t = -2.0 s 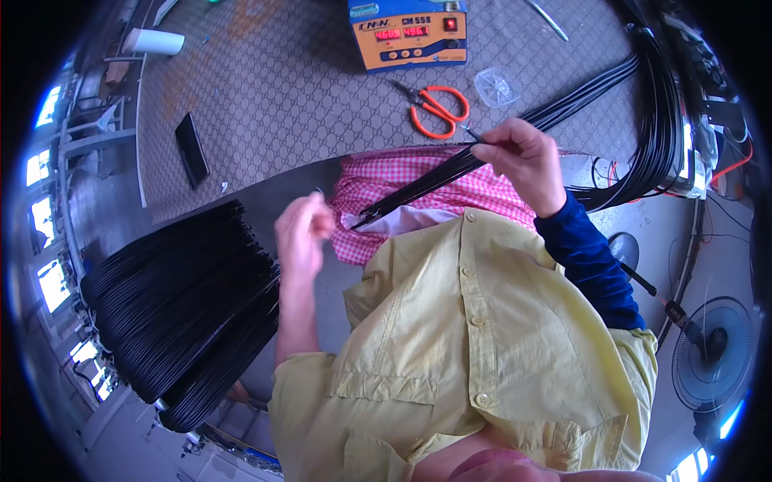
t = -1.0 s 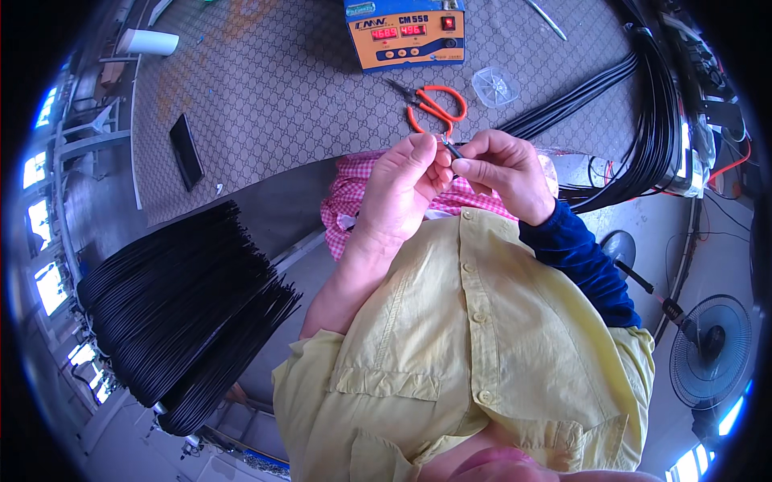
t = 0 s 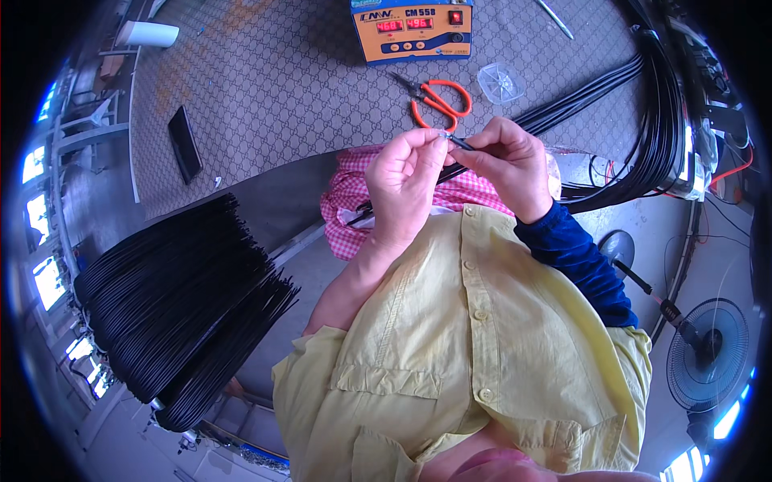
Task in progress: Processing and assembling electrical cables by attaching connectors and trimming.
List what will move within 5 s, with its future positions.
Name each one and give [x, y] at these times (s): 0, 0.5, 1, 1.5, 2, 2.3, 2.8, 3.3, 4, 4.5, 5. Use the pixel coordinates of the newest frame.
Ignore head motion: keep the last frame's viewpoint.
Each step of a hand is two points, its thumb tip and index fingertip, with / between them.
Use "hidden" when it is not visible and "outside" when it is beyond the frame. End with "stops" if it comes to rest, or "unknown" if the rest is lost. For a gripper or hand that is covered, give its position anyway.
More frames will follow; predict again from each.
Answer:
left hand: [441, 142]/[442, 132] [434, 141]/[437, 136] [419, 122]/[437, 124] [435, 122]/[458, 128] [437, 122]/[449, 128] [433, 128]/[449, 134] [432, 126]/[449, 135] [426, 121]/[451, 141] [432, 129]/[448, 130] [427, 129]/[440, 128] [424, 124]/[437, 135]
right hand: [462, 153]/[476, 148] [458, 153]/[462, 144] [471, 150]/[466, 144] [483, 147]/[467, 156] [475, 149]/[463, 153] [477, 151]/[461, 156] [480, 143]/[465, 150] [482, 146]/[465, 156] [477, 141]/[463, 147] [476, 141]/[468, 144] [474, 149]/[464, 152]

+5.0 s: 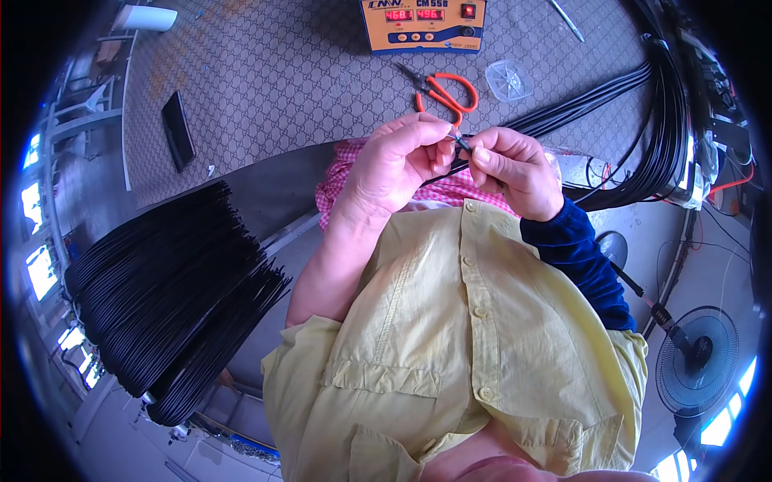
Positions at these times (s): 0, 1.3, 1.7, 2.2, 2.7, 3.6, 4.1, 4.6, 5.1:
black cable: [464, 146] [484, 117] [481, 116] [518, 92] [533, 82] [533, 48] outside outside outside
left hand: [430, 119]/[443, 131] [443, 105]/[462, 106] [444, 97]/[459, 108] [442, 119]/[455, 116] [434, 139]/[443, 135] [422, 141]/[429, 138] [408, 136]/[419, 133] [410, 137]/[419, 134] unknown
right hand: [480, 147]/[470, 150] [503, 124]/[495, 122] [498, 125]/[492, 121] [529, 102]/[530, 98] [541, 87]/[539, 82] [550, 57]/[545, 47] outside outside outside

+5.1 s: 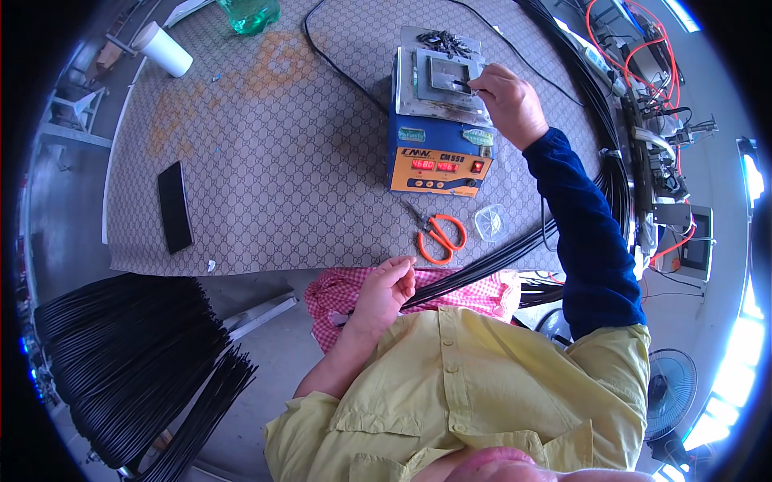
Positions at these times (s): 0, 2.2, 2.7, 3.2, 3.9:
black cable: [467, 86] [468, 79] [474, 77] [471, 80] [541, 145]
right hand: [482, 89]/[477, 85] [479, 68]/[474, 70] [484, 70]/[479, 69] [480, 74]/[476, 74] [504, 96]/[493, 90]

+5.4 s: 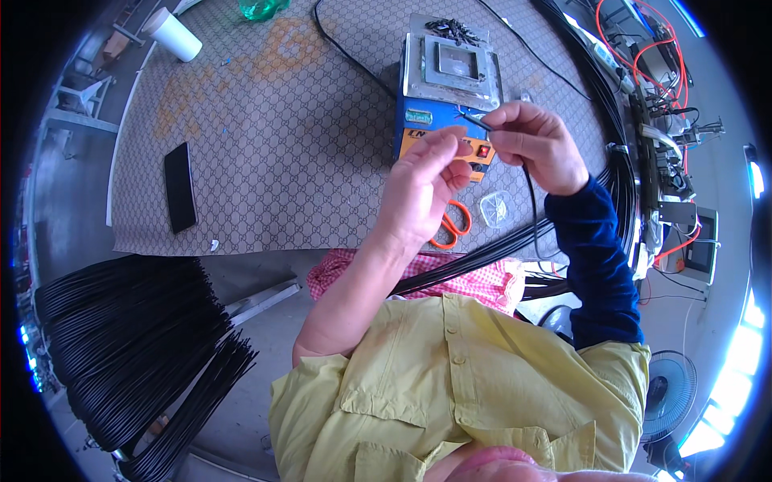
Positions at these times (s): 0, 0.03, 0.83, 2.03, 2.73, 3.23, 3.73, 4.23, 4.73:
black cable: [527, 177] [526, 185] [431, 251] [426, 267] [422, 266] [434, 281] [434, 277] [446, 223] [451, 212]
orange-handled scissors: [451, 224] [451, 224] [435, 212] [456, 255] [453, 255] [514, 225] [438, 210] stops
left hand: [445, 135]/[460, 134] [449, 139]/[461, 137] [398, 215]/[419, 214] [400, 223]/[413, 215] [404, 224]/[415, 216] [386, 232]/[396, 228] [401, 229]/[408, 221] [395, 201]/[426, 211] [411, 193]/[438, 203]
right hand: [498, 139]/[491, 126] [498, 142]/[491, 128] [446, 223]/[441, 206] [433, 260]/[428, 250] [431, 262]/[431, 249] [485, 209]/[484, 199] [440, 231]/[443, 206] [457, 238]/[461, 230] [467, 224]/[465, 218]

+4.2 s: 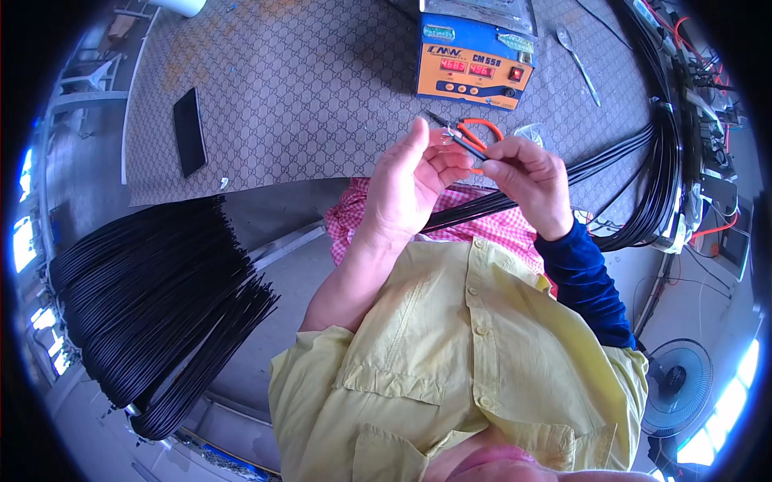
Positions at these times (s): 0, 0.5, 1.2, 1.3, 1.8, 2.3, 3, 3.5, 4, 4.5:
black cable: [473, 149] [479, 136] outside outside outside [538, 12] [593, 103] [577, 137] [586, 153] [576, 159]
left hand: [413, 121]/[450, 134] [431, 112]/[463, 125] [432, 154]/[445, 153] [431, 155]/[443, 154] unknown
right hand: [486, 168]/[491, 159] [498, 152]/[495, 145] [528, 2]/outside outside outside [557, 17]/[542, 14] [602, 92]/[588, 85] [593, 143]/[581, 135] [595, 155]/[584, 145] [587, 158]/[574, 150]

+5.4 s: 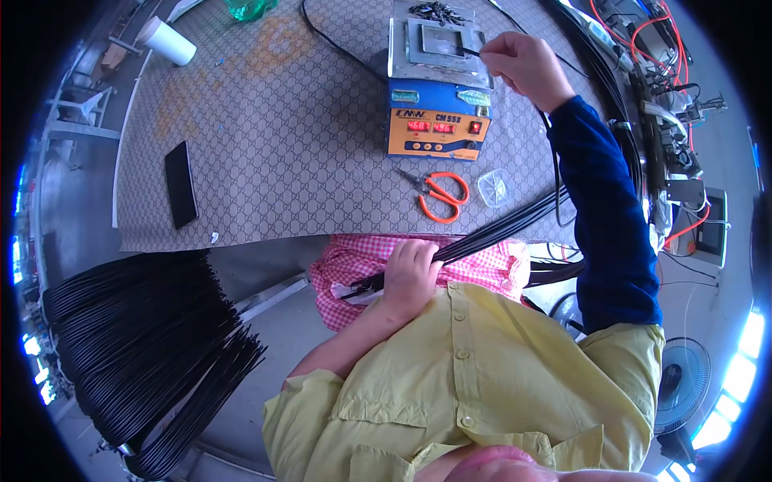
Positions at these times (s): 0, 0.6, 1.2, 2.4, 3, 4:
black cable: hidden hidden hidden [449, 295] [446, 267] [461, 253]
left hand: [439, 265]/[436, 251] [432, 268]/[424, 260] [433, 265]/[428, 260] [398, 306]/[398, 298] [414, 245]/[441, 252] [448, 247]/[451, 241]
right hand: [485, 57]/[483, 55] [471, 51]/[474, 48] [472, 50]/[473, 49] [505, 294]/[511, 286] [454, 278]/[457, 272] [469, 265]/[468, 269]

